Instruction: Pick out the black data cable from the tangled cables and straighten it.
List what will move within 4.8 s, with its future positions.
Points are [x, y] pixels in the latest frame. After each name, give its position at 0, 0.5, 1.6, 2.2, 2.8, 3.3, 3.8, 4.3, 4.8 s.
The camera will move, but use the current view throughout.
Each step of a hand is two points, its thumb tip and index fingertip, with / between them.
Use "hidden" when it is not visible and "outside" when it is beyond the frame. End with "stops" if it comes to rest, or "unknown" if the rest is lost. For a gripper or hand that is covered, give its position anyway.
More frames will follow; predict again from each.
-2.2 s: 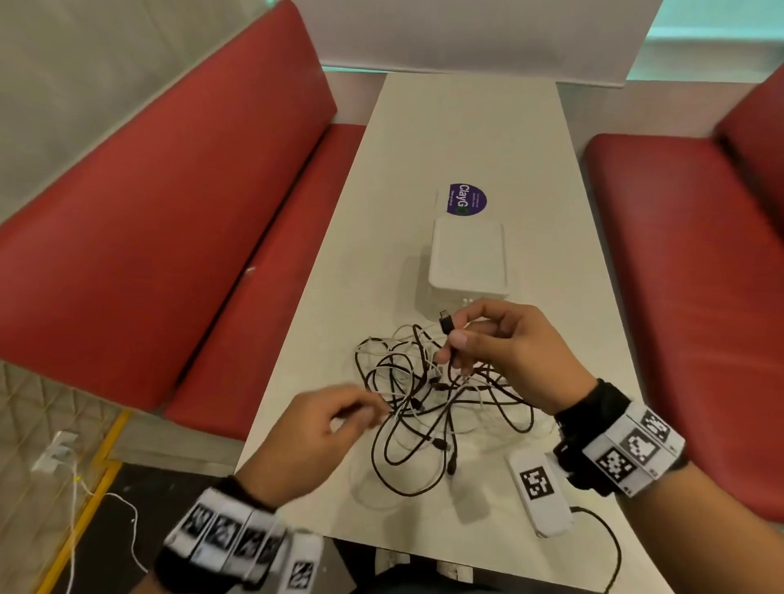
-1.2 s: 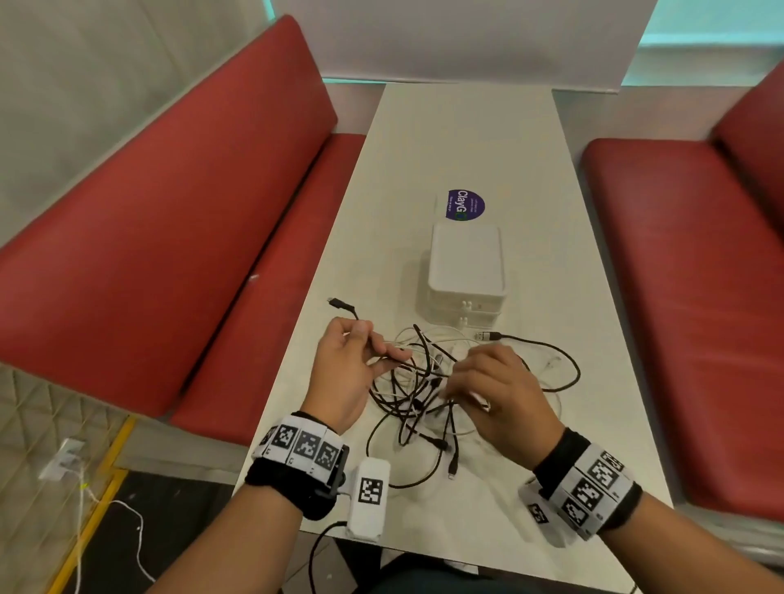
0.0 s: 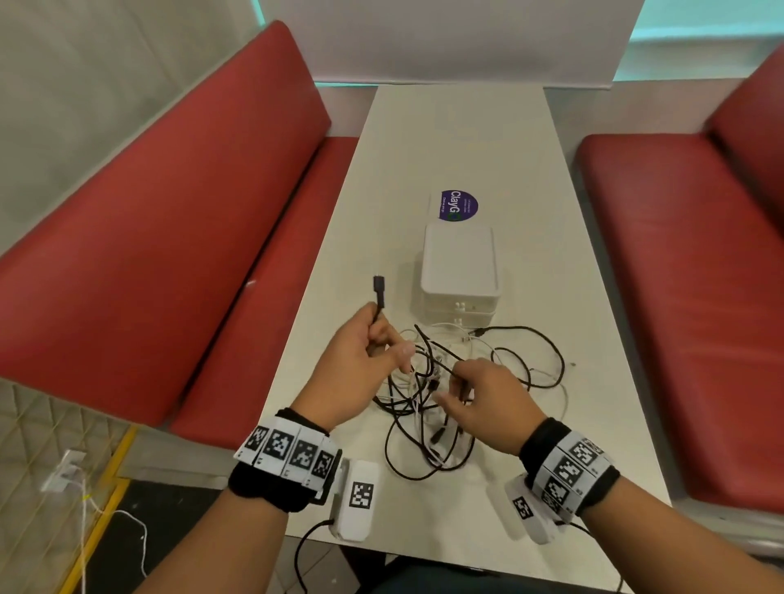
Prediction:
black data cable: [414, 353] [388, 349] [373, 348] [389, 357] [367, 416] [399, 350] [396, 346] [380, 329] [389, 350]
tangle of black and white cables: [439, 392] [433, 384] [434, 387] [436, 381] [439, 382] [439, 376] [443, 379] [436, 384] [440, 390]
left hand: [409, 345]/[379, 342] [358, 340]/[324, 348] [354, 337]/[320, 345] [385, 362]/[395, 338] [429, 364]/[417, 332] [374, 352]/[367, 357] [366, 365]/[357, 364] [363, 320]/[355, 335] [389, 369]/[394, 342]
right hand: [434, 389]/[456, 397] [510, 368]/[483, 355] [443, 350]/[466, 367] [433, 368]/[428, 372] [430, 360]/[469, 379] [443, 349]/[447, 352] [448, 332]/[450, 346] [432, 376]/[450, 400] [417, 354]/[410, 354]

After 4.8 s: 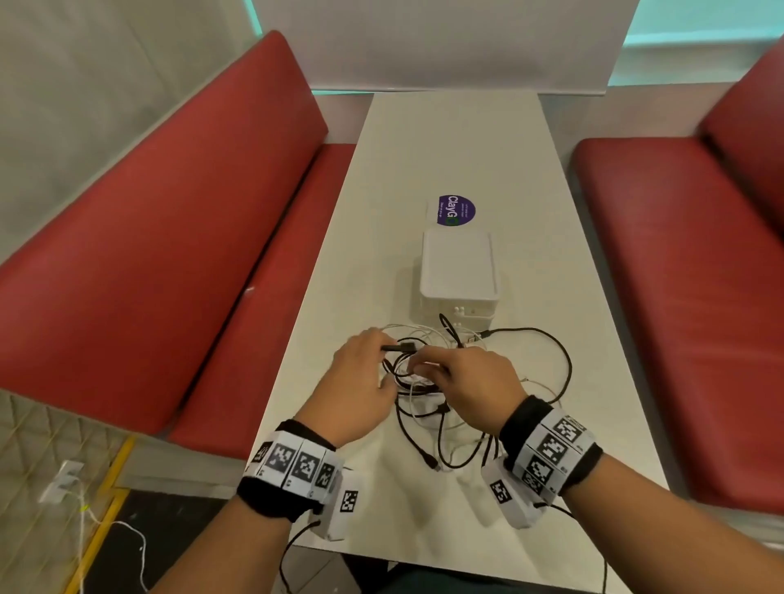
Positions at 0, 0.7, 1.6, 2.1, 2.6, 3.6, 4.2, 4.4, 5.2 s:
black data cable: [390, 355] [372, 325] [364, 420] [359, 388] [370, 401] [371, 355] [347, 405] [349, 386] [309, 335]
tangle of black and white cables: [441, 394] [435, 385] [440, 383] [448, 379] [436, 382] [455, 392] [450, 383] [452, 391] [442, 390]
left hand: [389, 374]/[394, 347] [360, 317]/[340, 333] [393, 324]/[383, 326] [346, 323]/[355, 318] [374, 324]/[367, 325] [356, 350]/[353, 332] [366, 341]/[354, 346] [361, 330]/[346, 337] [410, 344]/[402, 342]
right hand: [417, 359]/[411, 359] [445, 371]/[456, 385] [459, 366]/[460, 352] [497, 362]/[491, 361] [435, 360]/[441, 368] [429, 358]/[433, 365] [442, 345]/[435, 347] [432, 367]/[428, 367] [416, 354]/[412, 344]

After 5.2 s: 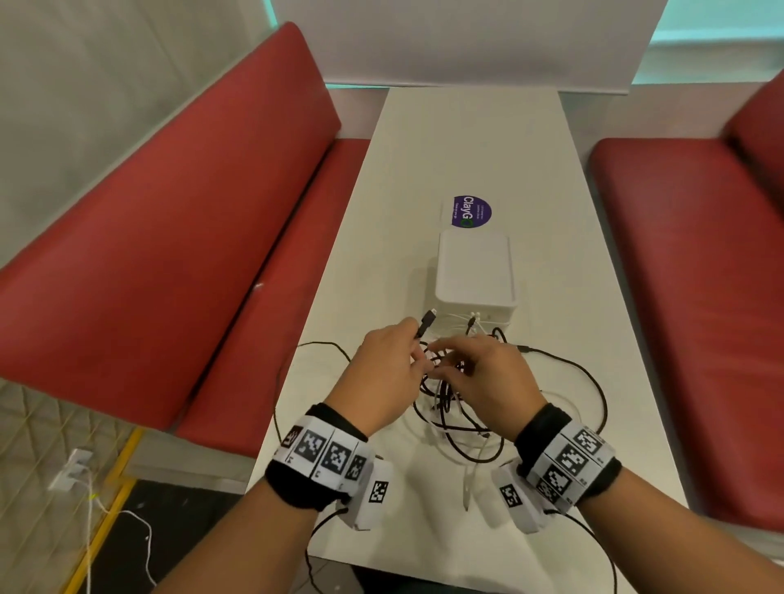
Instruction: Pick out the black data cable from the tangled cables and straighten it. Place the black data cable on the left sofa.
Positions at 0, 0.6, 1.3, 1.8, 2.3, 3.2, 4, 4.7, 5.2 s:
black data cable: [321, 343] [318, 340] [311, 342] [306, 405] [128, 386] [305, 377] [294, 385] [289, 397] [253, 388]
black data cable: hidden hidden hidden [438, 391] [487, 402] [433, 374] [416, 366] [428, 358] [403, 375]
tangle of black and white cables: [456, 402] [429, 398] [452, 385] [448, 387] [448, 393] [449, 414] [445, 417] [466, 401] [467, 411]
left hand: [425, 354]/[417, 353] [405, 350]/[391, 355] [401, 353]/[366, 358] [277, 359]/[285, 335] [111, 292]/[69, 289] [427, 353]/[450, 364] [391, 318]/[411, 326] [419, 345]/[384, 350] [365, 366]/[341, 353]
right hand: [430, 366]/[427, 355] [448, 372]/[445, 367] [501, 356]/[498, 341] [430, 437]/[422, 436] [516, 445]/[525, 428] [450, 343]/[442, 332] [425, 392]/[424, 372] [443, 385]/[460, 401] [457, 384]/[447, 386]

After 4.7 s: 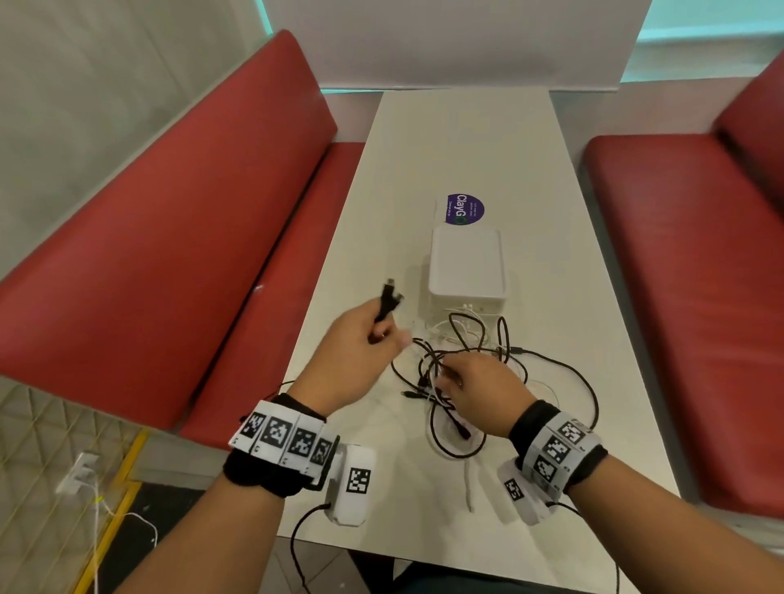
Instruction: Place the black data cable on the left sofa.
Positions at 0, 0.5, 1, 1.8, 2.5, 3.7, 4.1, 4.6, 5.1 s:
black data cable: [287, 383] [252, 378] [283, 384] [264, 402] [284, 390] [270, 394] [275, 372] [337, 322] [253, 291]
black data cable: [419, 345] [397, 363] [433, 369] [398, 360] [424, 353] [435, 337] [403, 349] [409, 342] [373, 331]
tangle of black and white cables: [459, 389] [461, 399] [455, 400] [454, 386] [449, 382] [446, 379] [448, 366] [451, 383] [451, 383]
left hand: [410, 333]/[376, 337] [360, 356]/[337, 343] [430, 370]/[419, 363] [358, 356]/[350, 357] [398, 332]/[388, 346] [414, 316]/[416, 324] [365, 342]/[359, 354] [373, 337]/[334, 353] [306, 301]/[271, 330]
right hand: [436, 373]/[453, 388] [450, 372]/[441, 375] [424, 370]/[425, 347] [454, 370]/[456, 369] [448, 381]/[457, 383] [433, 361]/[431, 343] [450, 349]/[448, 348] [465, 334]/[487, 357] [460, 358]/[478, 375]

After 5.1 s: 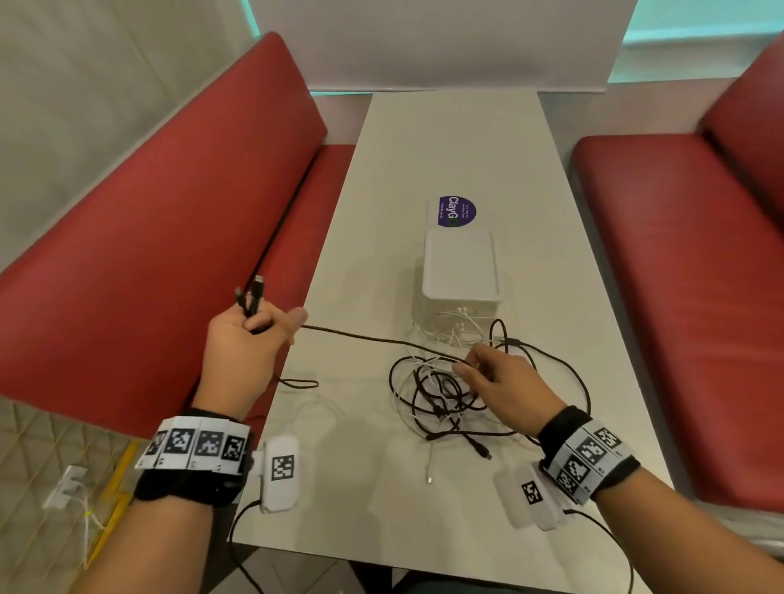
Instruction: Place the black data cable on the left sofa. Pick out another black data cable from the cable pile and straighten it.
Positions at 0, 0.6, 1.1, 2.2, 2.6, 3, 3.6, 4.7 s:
black data cable: [244, 300] [226, 403] [265, 404] [247, 419] [238, 384] [233, 373] [290, 424] [286, 404]
black data cable: [368, 338] [350, 339] [410, 359] [299, 378] [114, 377] [227, 385] [303, 408] [280, 426]
left hand: [299, 308]/[263, 340] [258, 329]/[226, 354] [419, 356]/[408, 362] [392, 367]/[391, 357] [223, 356]/[204, 357] [301, 355]/[297, 368] [399, 335]/[423, 335] [432, 372]/[416, 370]
right hand: [455, 362]/[473, 379] [475, 340]/[458, 339] [427, 355]/[423, 360] [434, 344]/[422, 354] [463, 436]/[466, 435] [467, 415]/[462, 414] [434, 340]/[424, 333] [422, 383]/[462, 389]

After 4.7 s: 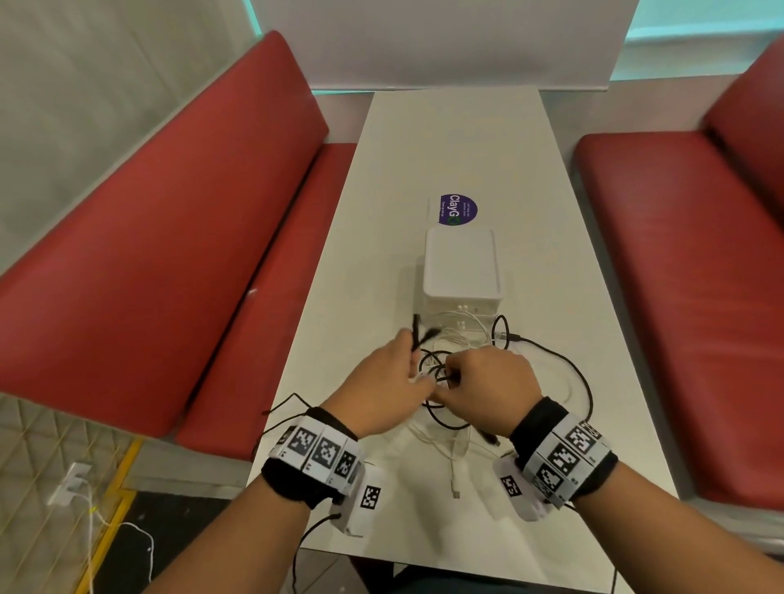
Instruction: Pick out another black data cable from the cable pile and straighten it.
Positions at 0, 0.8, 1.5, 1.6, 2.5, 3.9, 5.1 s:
black data cable: [288, 400] [290, 389] [273, 394] [287, 377] [292, 376] [334, 343] [292, 373]
black data cable: [282, 423] [388, 317] [360, 330] [390, 334] [286, 413] [338, 338] [280, 407]
black data cable: [435, 371] [419, 368] [404, 370] [411, 380] [410, 385] [384, 363] [411, 345]
tangle of black and white cables: [459, 389] [459, 392] [456, 402] [457, 403] [453, 398] [448, 394] [440, 390]
left hand: [432, 369]/[417, 367] [393, 354]/[383, 359] [364, 369]/[348, 355] [393, 373]/[383, 352] [389, 393]/[404, 357] [335, 375]/[332, 373] [380, 342]/[378, 351]
right hand: [423, 380]/[463, 386] [439, 375]/[452, 384] [450, 361]/[449, 383] [439, 370]/[441, 389] [427, 382]/[420, 380] [449, 365]/[433, 369] [432, 351]/[439, 363]

